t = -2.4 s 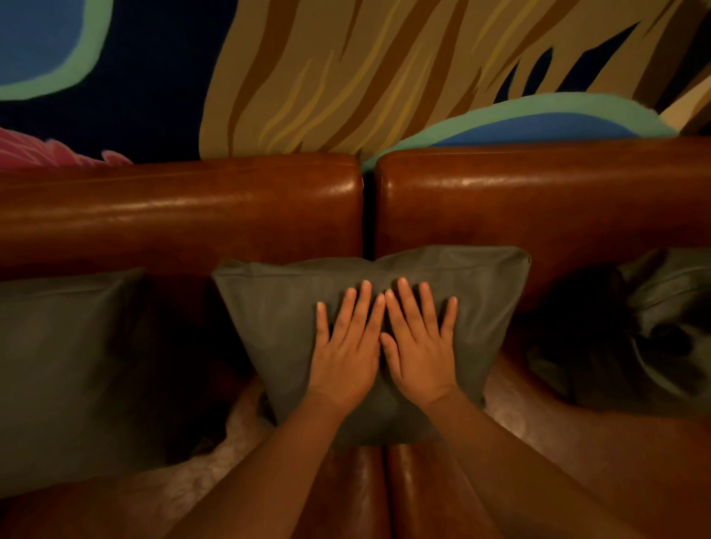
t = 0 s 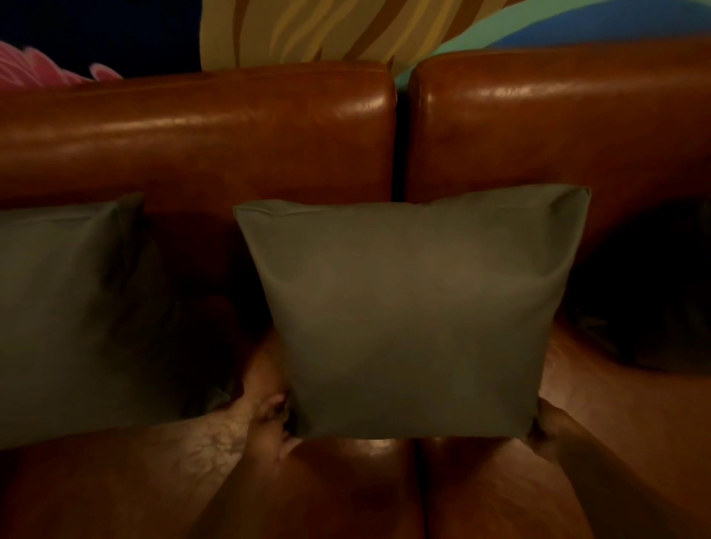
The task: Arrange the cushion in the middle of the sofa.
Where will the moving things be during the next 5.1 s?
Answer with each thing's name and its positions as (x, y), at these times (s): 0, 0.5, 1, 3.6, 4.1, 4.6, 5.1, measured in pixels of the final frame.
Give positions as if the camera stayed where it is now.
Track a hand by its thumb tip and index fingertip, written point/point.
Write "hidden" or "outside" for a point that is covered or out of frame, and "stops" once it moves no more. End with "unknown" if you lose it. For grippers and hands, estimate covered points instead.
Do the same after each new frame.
gray cushion: hidden (415, 312) (416, 341) (402, 376) (400, 381) (395, 386) (397, 380)

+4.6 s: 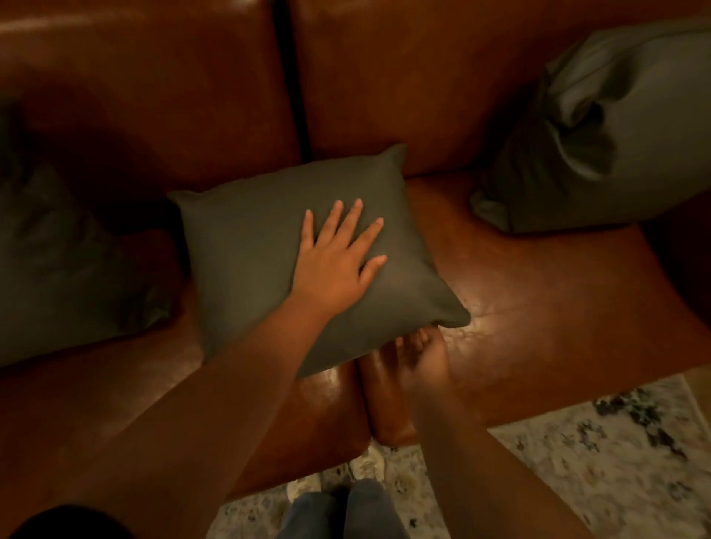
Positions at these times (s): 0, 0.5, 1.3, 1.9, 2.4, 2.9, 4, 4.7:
gray cushion: (309, 264) (313, 263) (318, 268) (318, 267) (304, 172) (291, 148) (293, 154) (295, 154)
left hand: (379, 255)/(375, 223) (373, 252)/(371, 221) (212, 214)/(185, 195) (193, 190)/(224, 200) (136, 102)/(181, 117) (90, 116)/(144, 111) (284, 147)/(259, 102) (228, 129)/(203, 84)
right hand: (420, 323)/(411, 319) (427, 344)/(423, 342) (450, 251)/(449, 255) (389, 153)/(388, 172) (414, 75)/(392, 94) (411, 69)/(398, 84) (312, 128)/(312, 87) (371, 107)/(380, 70)

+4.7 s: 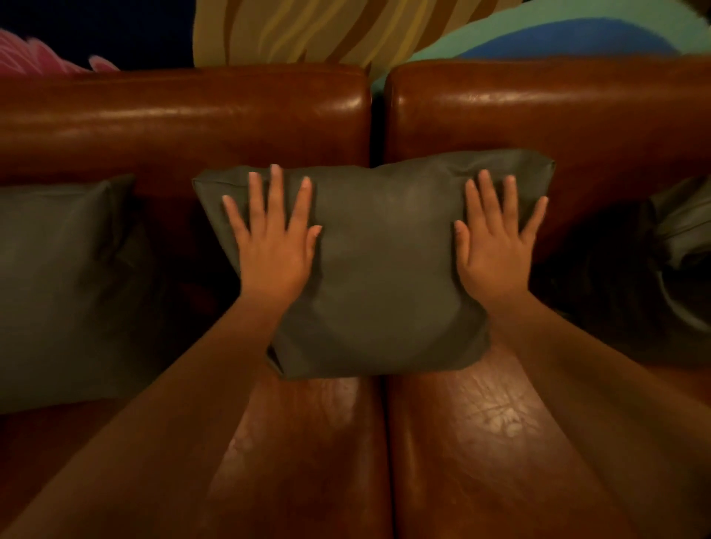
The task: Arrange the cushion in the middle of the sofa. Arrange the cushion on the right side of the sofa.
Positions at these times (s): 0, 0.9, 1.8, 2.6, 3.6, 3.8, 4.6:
gray cushion: (380, 263) (380, 263) (376, 279) (371, 283) stops
left hand: (313, 225)/(299, 183) (291, 211)/(285, 185) (205, 191)/(204, 188) (349, 261)/(338, 219) (317, 269)/(296, 221) (379, 257)/(357, 197) outside
right hand: (458, 221)/(472, 186) (459, 217)/(453, 186) (569, 188)/(564, 186) (380, 266)/(382, 225) (471, 282)/(499, 239) (475, 281)/(507, 229) outside

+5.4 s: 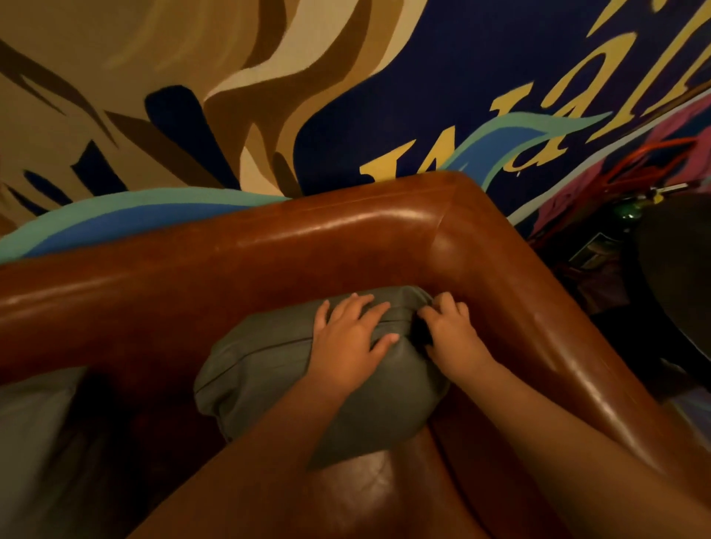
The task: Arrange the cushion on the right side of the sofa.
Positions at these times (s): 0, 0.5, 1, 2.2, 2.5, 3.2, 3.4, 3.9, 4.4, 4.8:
gray zippered cushion: (322, 376) (318, 378) (319, 370) (326, 366) (325, 371) (340, 376) (345, 378) (339, 380) (330, 376) (305, 386)
left hand: (396, 335)/(387, 309) (363, 325)/(365, 324) (425, 328)/(404, 290) (432, 312)/(422, 289) (431, 300)/(421, 296) (391, 273)/(391, 270) (306, 306)/(310, 307) (197, 425)/(189, 403) (204, 406)/(191, 391) (170, 382)/(170, 368)
right hand: (431, 336)/(420, 311) (440, 329)/(426, 315) (433, 280)/(422, 254) (432, 310)/(444, 282) (451, 307)/(449, 278) (467, 295)/(459, 285) (405, 293)/(390, 292) (220, 382)/(208, 375) (210, 389)/(193, 373) (209, 378)/(201, 359)

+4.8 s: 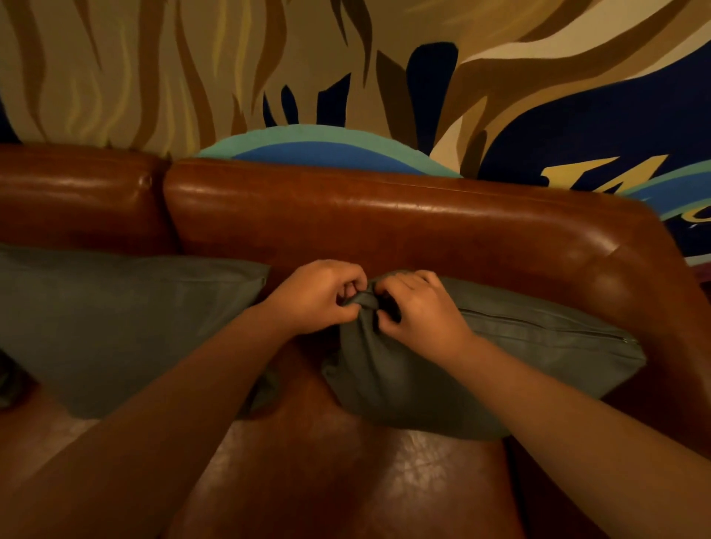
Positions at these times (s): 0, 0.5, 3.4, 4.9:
gray zippered cushion: (469, 353) (453, 343) (422, 379) (393, 400)
left hand: (358, 306)/(362, 294) (342, 310)/(344, 270) (329, 508)/(336, 494) (343, 529)/outside
right hand: (383, 314)/(381, 296) (378, 324)/(374, 285) (336, 512)/(328, 504) outside

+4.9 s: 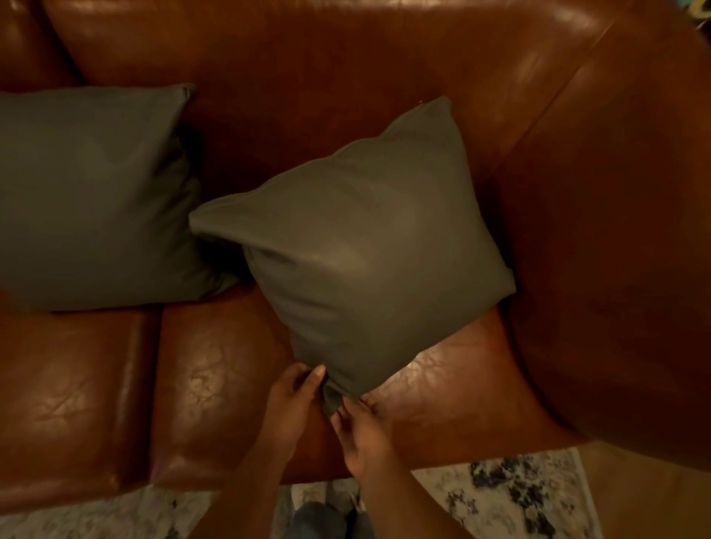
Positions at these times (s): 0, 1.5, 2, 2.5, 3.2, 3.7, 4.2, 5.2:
gray zippered cushion: (372, 253) (370, 266) (370, 265) (382, 265) (383, 263) (379, 271) (384, 276) (370, 266)
left hand: (327, 366)/(326, 379) (324, 415)/(322, 408) (316, 419)/(317, 412) (395, 270)/(403, 249) (521, 273)/(514, 271) (521, 274)/(503, 269) (483, 287)/(479, 287) (448, 270)/(446, 274)
right hand: (338, 400)/(347, 393) (361, 410)/(363, 407) unknown

